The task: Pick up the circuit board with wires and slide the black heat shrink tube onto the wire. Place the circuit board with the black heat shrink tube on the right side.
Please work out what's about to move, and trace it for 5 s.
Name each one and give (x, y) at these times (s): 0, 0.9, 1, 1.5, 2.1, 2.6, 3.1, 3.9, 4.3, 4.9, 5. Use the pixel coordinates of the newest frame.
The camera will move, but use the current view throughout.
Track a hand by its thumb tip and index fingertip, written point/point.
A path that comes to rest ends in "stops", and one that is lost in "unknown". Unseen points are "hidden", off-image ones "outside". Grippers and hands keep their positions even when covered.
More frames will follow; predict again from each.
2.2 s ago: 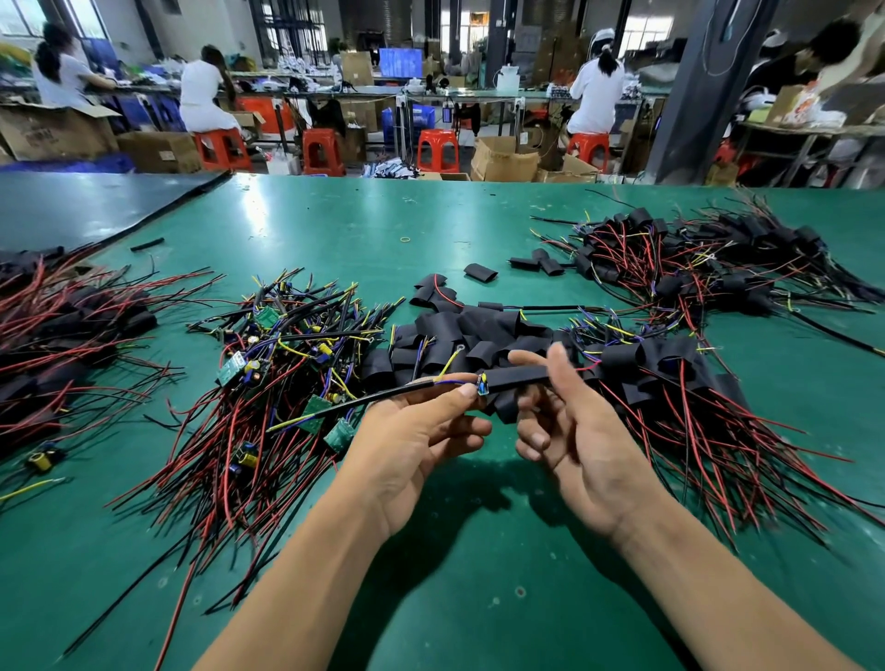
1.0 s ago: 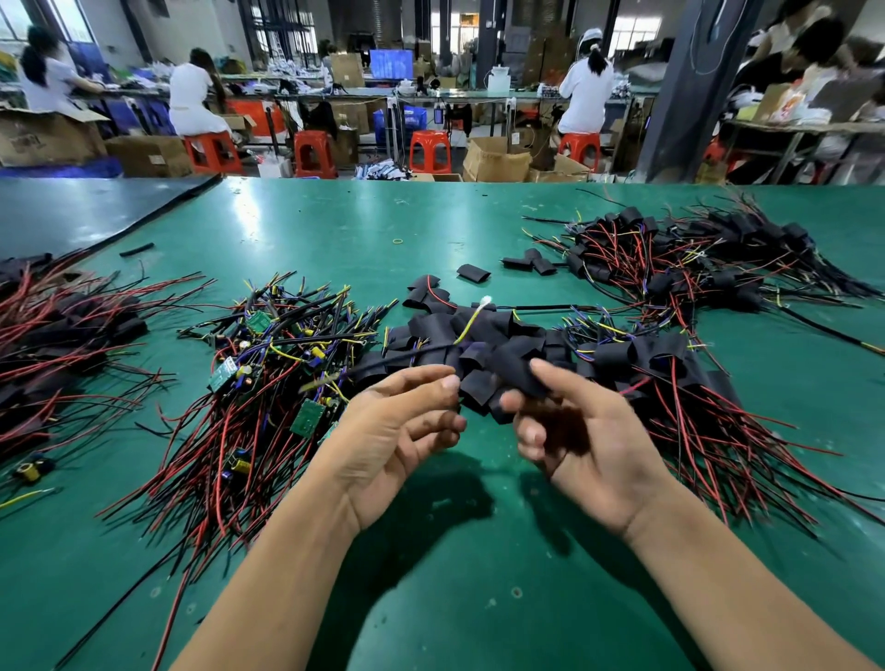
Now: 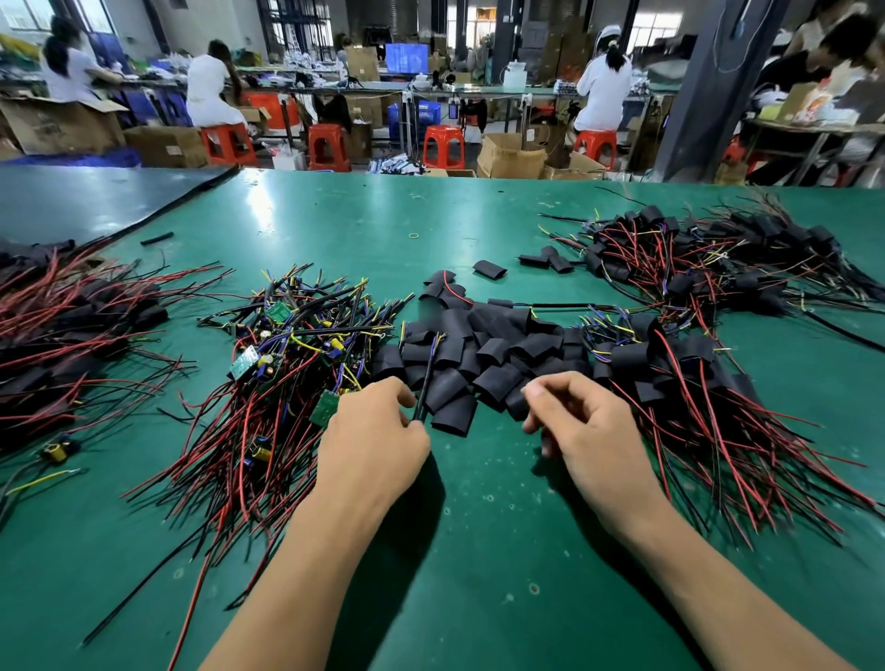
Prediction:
small circuit board with wires: (415, 422) (529, 419) (528, 417) (417, 365) (415, 367) (398, 356) (393, 357) (394, 355) (381, 351) (402, 360) (400, 360)
black heat shrink tube: hidden hidden hidden hidden (568, 405) (567, 378) (550, 372) (558, 371) (557, 373) (559, 361) (560, 361)
left hand: (415, 417)/(416, 399) (515, 400)/(518, 383) (516, 403)/(521, 376) (403, 340)/(405, 360) (410, 362)/(401, 361) (394, 350)/(396, 353) (391, 353)/(389, 359) (392, 351)/(389, 357) (381, 347)/(378, 353) (398, 356)/(394, 359) (397, 356)/(394, 361)
right hand: (528, 387)/(524, 400) (517, 387)/(491, 398) (516, 385)/(498, 406) (574, 373)/(565, 383) (561, 398)/(567, 386) (545, 386)/(554, 360) (548, 379)/(538, 369) (558, 363)/(547, 371) (556, 366)/(546, 373) (565, 360)/(549, 361) (566, 358)/(552, 360)

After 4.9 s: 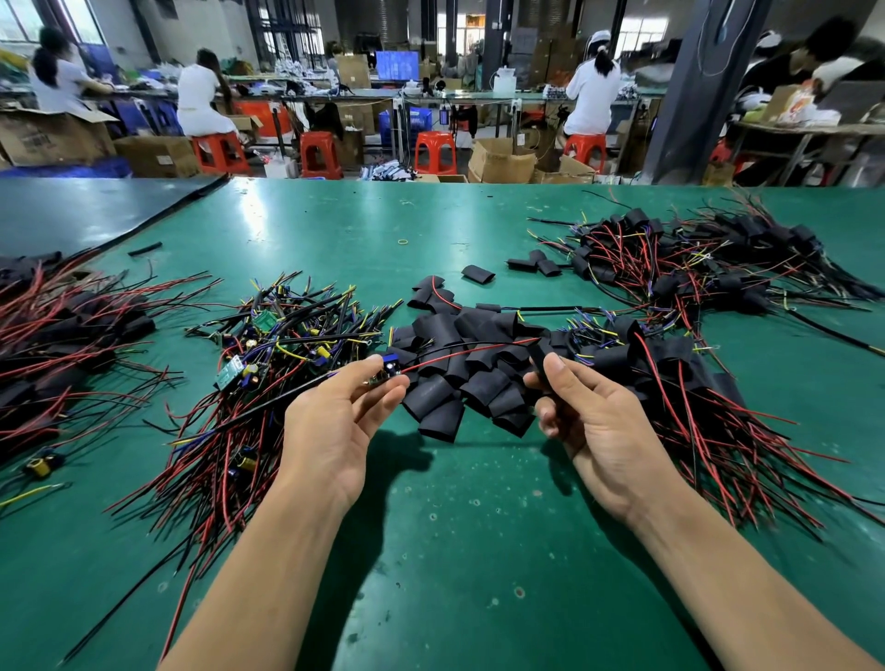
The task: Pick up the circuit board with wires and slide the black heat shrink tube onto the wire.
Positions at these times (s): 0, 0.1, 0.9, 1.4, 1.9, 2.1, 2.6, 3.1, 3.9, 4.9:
small circuit board with wires: (387, 367) (386, 367) (437, 382) (449, 385) (484, 381) (486, 380) (488, 384) (488, 395) (493, 395) (496, 399)
black heat shrink tube: (542, 365) (543, 365) (536, 384) (537, 366) (526, 377) (527, 374) (526, 378) (517, 394) (515, 393) (503, 399)
left hand: (383, 363)/(379, 366) (383, 363)/(379, 367) (434, 373)/(431, 385) (446, 372)/(448, 391) (474, 385)/(487, 397) (477, 386)/(493, 397) (474, 397)/(477, 393) (474, 400)/(478, 401) (477, 399)/(477, 398) (470, 404)/(469, 398)
right hand: (548, 364)/(533, 365) (549, 362)/(536, 364) (525, 388)/(510, 374) (550, 361)/(521, 347) (532, 368)/(502, 368) (533, 366)/(504, 366) (527, 364)/(519, 395) (511, 386)/(481, 381) (509, 391)/(480, 377) (495, 386)/(469, 394)

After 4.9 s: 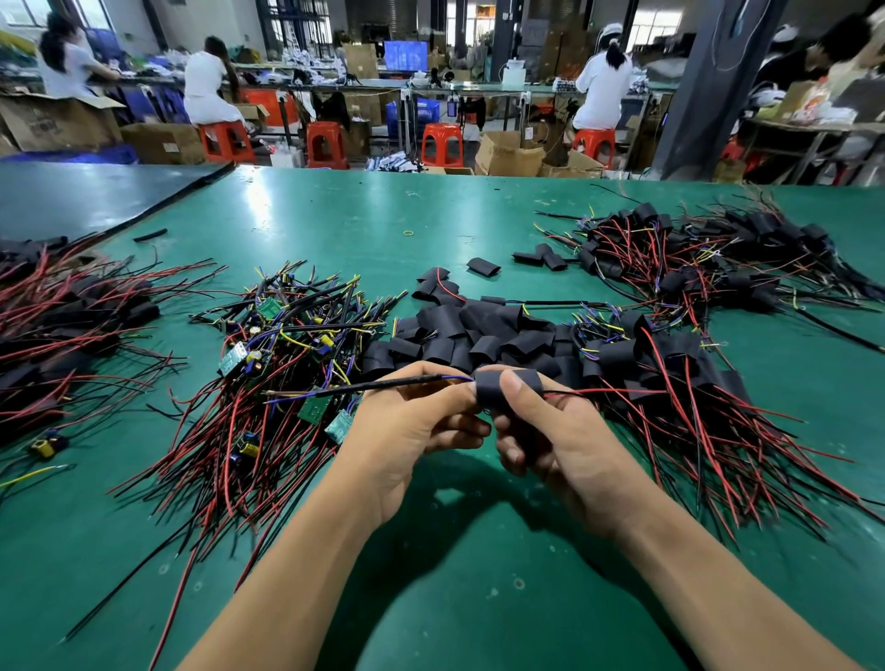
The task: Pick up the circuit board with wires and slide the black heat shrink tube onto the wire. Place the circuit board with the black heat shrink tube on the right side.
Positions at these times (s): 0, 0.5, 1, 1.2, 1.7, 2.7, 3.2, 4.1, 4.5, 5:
small circuit board with wires: (501, 390) (514, 357) hidden hidden hidden hidden hidden hidden hidden hidden
black heat shrink tube: (507, 390) (521, 359) (660, 355) stops
small circuit board with wires: hidden hidden hidden hidden hidden (384, 371) (388, 336) (370, 339) (398, 353) (394, 367)
black heat shrink tube: (446, 411) (446, 411) (446, 411) (446, 411) (446, 411) (446, 411) (440, 413) (467, 431) (511, 424) (535, 403)
left hand: (474, 394)/(473, 389) (453, 360)/(460, 366) (383, 375)/(363, 356) (357, 372)/(323, 359) (380, 371)/(374, 393) (387, 347)/(397, 348) (382, 332)/(384, 320) (369, 318)/(356, 329) (399, 348)/(393, 332) (401, 376)/(389, 353)
right hand: (501, 376)/(474, 385) (552, 351)/(528, 354) (667, 337)/(595, 350) (629, 348)/(571, 366) (529, 386)/(526, 392) (504, 426)/(505, 389) (446, 465)/(435, 421) (460, 456)/(456, 432) (481, 427)/(503, 384) (495, 422)/(522, 377)

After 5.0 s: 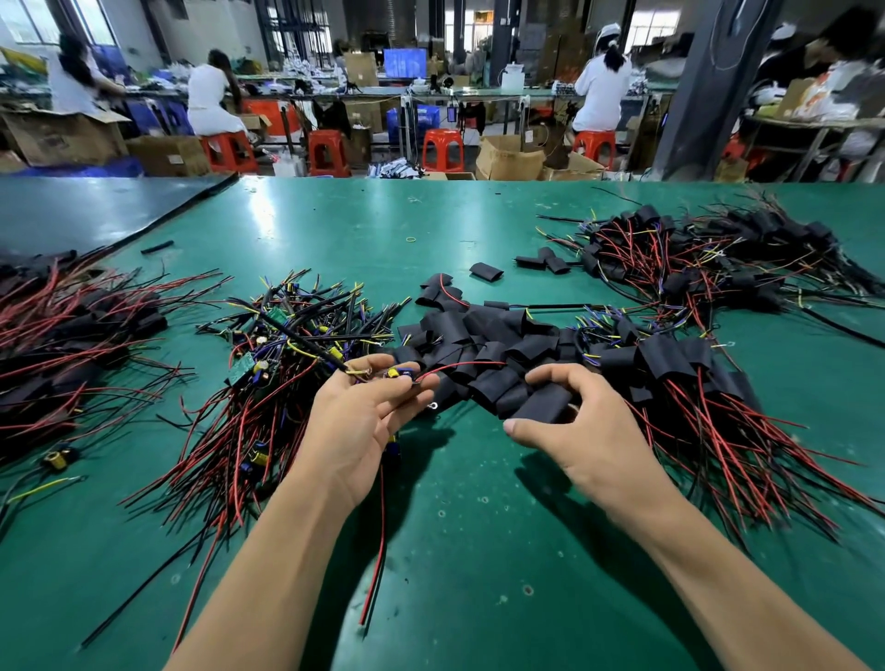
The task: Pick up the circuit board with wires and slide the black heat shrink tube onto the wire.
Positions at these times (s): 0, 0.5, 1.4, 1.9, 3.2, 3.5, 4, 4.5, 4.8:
small circuit board with wires: (400, 375) (398, 376) (382, 347) (390, 350) (402, 363) (393, 355) (396, 358) (414, 364) (450, 375)
black heat shrink tube: (541, 408) (543, 401) (535, 392) (550, 387) (554, 381) (557, 373) (557, 376) (557, 368) (583, 350)
left hand: (407, 384)/(395, 361) (413, 379)/(394, 363) (388, 347)/(383, 344) (393, 349)/(386, 345) (412, 359)/(406, 355) (402, 352)/(397, 349) (406, 356)/(400, 352) (431, 363)/(421, 350) (470, 379)/(457, 366)
right hand: (501, 428)/(527, 383) (521, 407)/(525, 378) (526, 414)/(518, 375) (551, 357)/(520, 359) (551, 361)/(555, 378) (557, 355)/(545, 372) (557, 356)/(549, 376) (549, 365)/(541, 357) (595, 338)/(595, 364)

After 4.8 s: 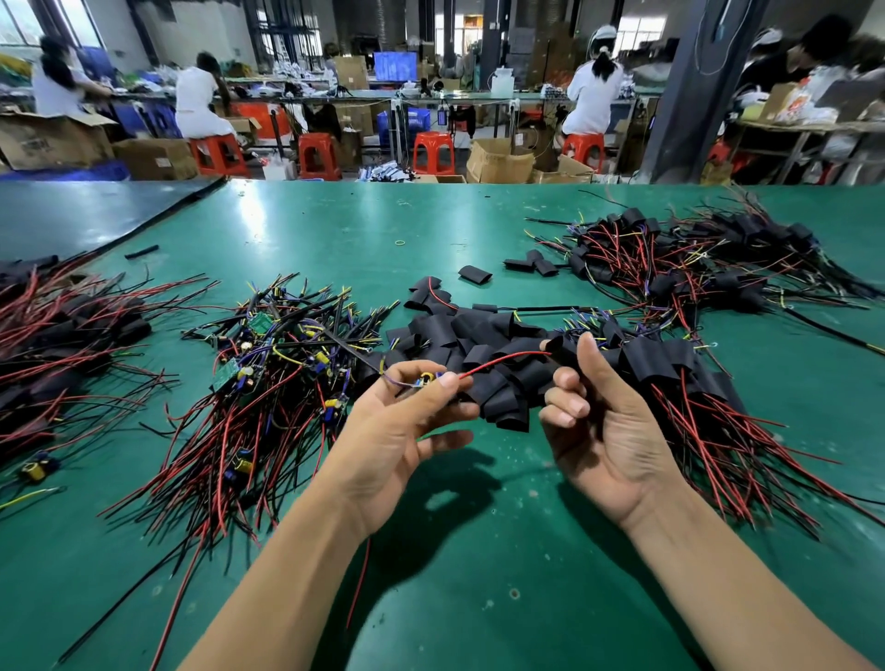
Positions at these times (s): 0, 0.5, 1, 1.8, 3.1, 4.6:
small circuit board with wires: (436, 380) (466, 386) (488, 381) (494, 394) (488, 384) (490, 386)
black heat shrink tube: (568, 353) (535, 376) (547, 390) (532, 396) (516, 383) (508, 391)
left hand: (456, 384)/(442, 371) (493, 403)/(473, 380) (477, 390)/(487, 379) (497, 410)/(492, 399) (479, 400)/(468, 389) (480, 383)/(477, 379)
right hand: (579, 342)/(580, 367) (535, 359)/(520, 381) (513, 381)/(498, 372) (493, 385)/(489, 396) (533, 357)/(490, 384) (508, 382)/(473, 384)

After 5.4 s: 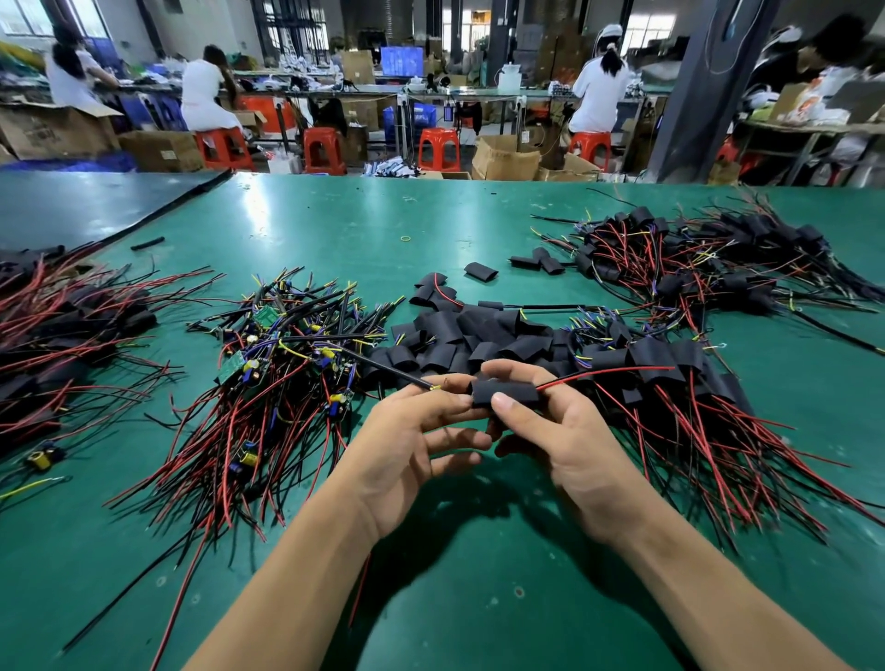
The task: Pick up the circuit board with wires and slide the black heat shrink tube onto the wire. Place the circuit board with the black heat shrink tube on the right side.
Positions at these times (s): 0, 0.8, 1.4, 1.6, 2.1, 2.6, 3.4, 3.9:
small circuit board with wires: (501, 394) (489, 394) (596, 327) (672, 342) (703, 354) stops
black heat shrink tube: (506, 394) (493, 394) (599, 328) (674, 342) (704, 354) (697, 351) stops
small circuit board with wires: hidden hidden hidden hidden hidden (414, 468) (439, 415) (395, 369)
left hand: (474, 405)/(480, 383) (468, 403)/(466, 379) (444, 375)/(447, 370) (404, 376)/(408, 374) (392, 413)/(384, 412) (427, 427)/(421, 432) (459, 382)/(434, 396) (407, 365)/(386, 362)
right hand: (493, 401)/(484, 370) (497, 392)/(485, 376) (603, 330)/(576, 348) (681, 329)/(636, 352) (703, 361)/(635, 368) (507, 426)/(508, 396) (497, 428)/(497, 407) (561, 364)/(550, 350)

